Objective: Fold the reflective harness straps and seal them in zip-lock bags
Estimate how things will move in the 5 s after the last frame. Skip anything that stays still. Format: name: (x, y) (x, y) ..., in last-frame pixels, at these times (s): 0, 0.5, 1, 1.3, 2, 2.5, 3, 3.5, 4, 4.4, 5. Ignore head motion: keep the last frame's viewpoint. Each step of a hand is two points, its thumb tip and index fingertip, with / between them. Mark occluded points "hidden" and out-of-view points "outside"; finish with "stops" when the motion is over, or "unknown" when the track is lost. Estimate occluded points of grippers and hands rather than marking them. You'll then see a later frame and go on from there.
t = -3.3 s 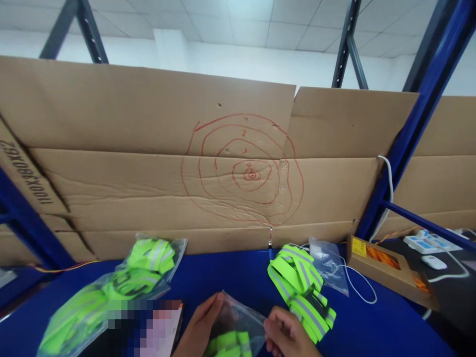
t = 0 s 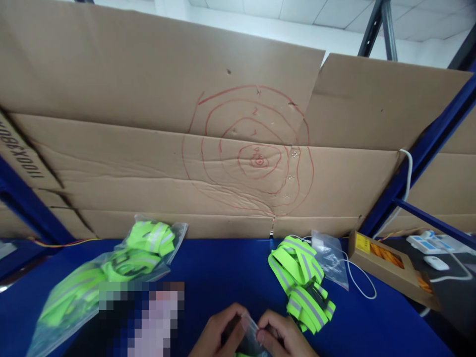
zip-lock bag with folded green harness: (250, 344) outside (232, 290) (229, 279) (226, 295) stops
neon green reflective harness with black buckle: (300, 282) (300, 282) (300, 282) (300, 282) (300, 282) (296, 279) (260, 258) (240, 251) (291, 254) (264, 242) (261, 250)
left hand: (251, 322)/(249, 335) (244, 307)/(246, 310) (228, 284)/(212, 260) (226, 287)/(223, 261) (196, 277)/(197, 261) (197, 273)/(194, 265) (266, 274)/(253, 222) (222, 223)/(231, 221) (260, 303)/(257, 292) (253, 246)/(231, 225) (234, 228)/(234, 222)
right hand: (256, 335)/(260, 344) (264, 318)/(265, 336) (267, 315)/(259, 300) (258, 348)/(250, 347) (278, 327)/(266, 325) (300, 271)/(304, 250) (276, 251)/(254, 228) (258, 289)/(247, 258) (308, 204)/(299, 210) (280, 226)/(273, 221) (274, 245)/(274, 233)

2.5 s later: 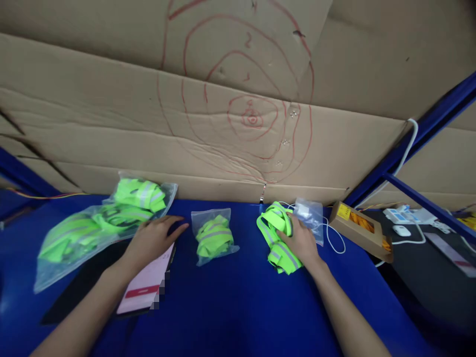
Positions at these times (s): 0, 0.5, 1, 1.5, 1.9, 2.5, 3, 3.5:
neon green reflective harness with black buckle: (278, 236) (246, 214) (227, 208) (276, 213) (250, 199) (246, 206) (250, 239) (248, 249)
left hand: (187, 226)/(185, 220) (250, 229)/(240, 183) (207, 180)/(217, 179) (242, 250)/(240, 242) (237, 203)/(216, 183) (219, 185)/(220, 181) (246, 220)/(247, 202) (236, 218)/(234, 211)
right hand: (283, 230)/(289, 213) (261, 210)/(240, 188) (242, 241)/(233, 216) (298, 169)/(288, 175) (267, 186)/(260, 183) (258, 202)/(260, 192) (249, 216)/(246, 208) (254, 219)/(248, 200)

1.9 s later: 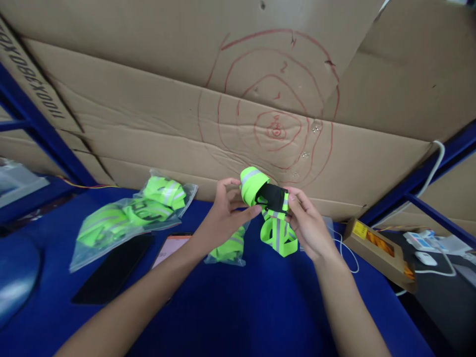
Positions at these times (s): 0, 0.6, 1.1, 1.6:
neon green reflective harness with black buckle: (271, 206) (267, 212) (268, 245) (262, 256)
left hand: (260, 208)/(241, 187) (244, 190)/(242, 186) (264, 226)/(266, 208) (253, 223)/(250, 217)
right hand: (288, 194)/(281, 191) (281, 209)/(281, 200) (270, 222)/(265, 215) (270, 226)/(266, 207)

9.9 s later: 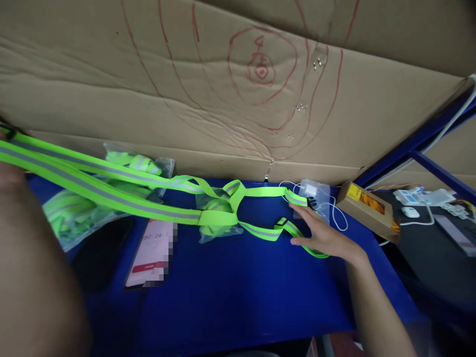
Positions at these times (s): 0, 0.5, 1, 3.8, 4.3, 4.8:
neon green reflective harness with black buckle: (222, 206) (223, 209) (230, 207) (228, 205) (246, 207) (239, 234)
right hand: (293, 237)/(289, 205) (308, 203)/(315, 193) (292, 249)/(283, 224) (414, 194)/(406, 195) (454, 196)/(469, 180) (292, 179)/(279, 142)

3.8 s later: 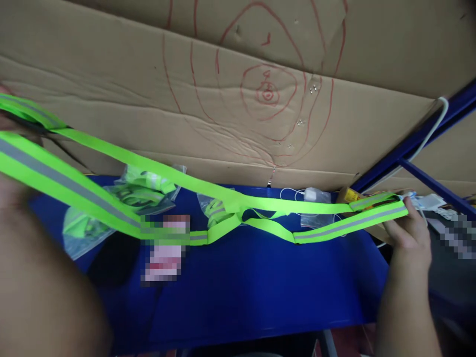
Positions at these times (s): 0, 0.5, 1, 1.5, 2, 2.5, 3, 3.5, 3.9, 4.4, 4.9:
neon green reflective harness with black buckle: (234, 208) (251, 210) (250, 229) (249, 226) (246, 229) (248, 230) (248, 230) (253, 215) (260, 215) (270, 214) (267, 221)
right hand: (403, 196)/(396, 197) (435, 197)/(447, 183) (295, 182)/(283, 151) (286, 189)/(276, 160) (283, 193)/(275, 161) (278, 194)/(271, 163) (279, 190)/(278, 159) (254, 211)/(261, 162) (274, 213)/(265, 202) (286, 190)/(275, 202) (280, 200)/(266, 197)

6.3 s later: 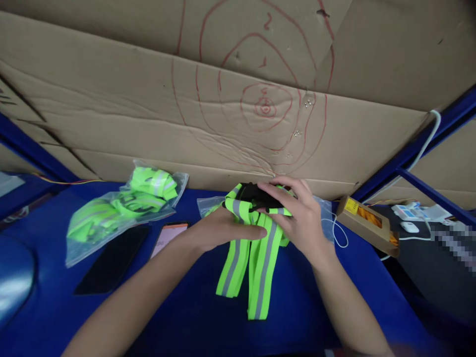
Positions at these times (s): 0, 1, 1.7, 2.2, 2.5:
neon green reflective harness with black buckle: (255, 236) (261, 233) (257, 244) (269, 229) (260, 227)
left hand: (270, 232)/(273, 207) (281, 240)/(280, 232) (274, 239)/(267, 236) (280, 245)/(283, 254) (274, 238)/(277, 245)
right hand: (260, 208)/(257, 186) (282, 186)/(276, 186) (248, 225)/(247, 192) (276, 191)/(273, 185) (257, 222)/(252, 194)

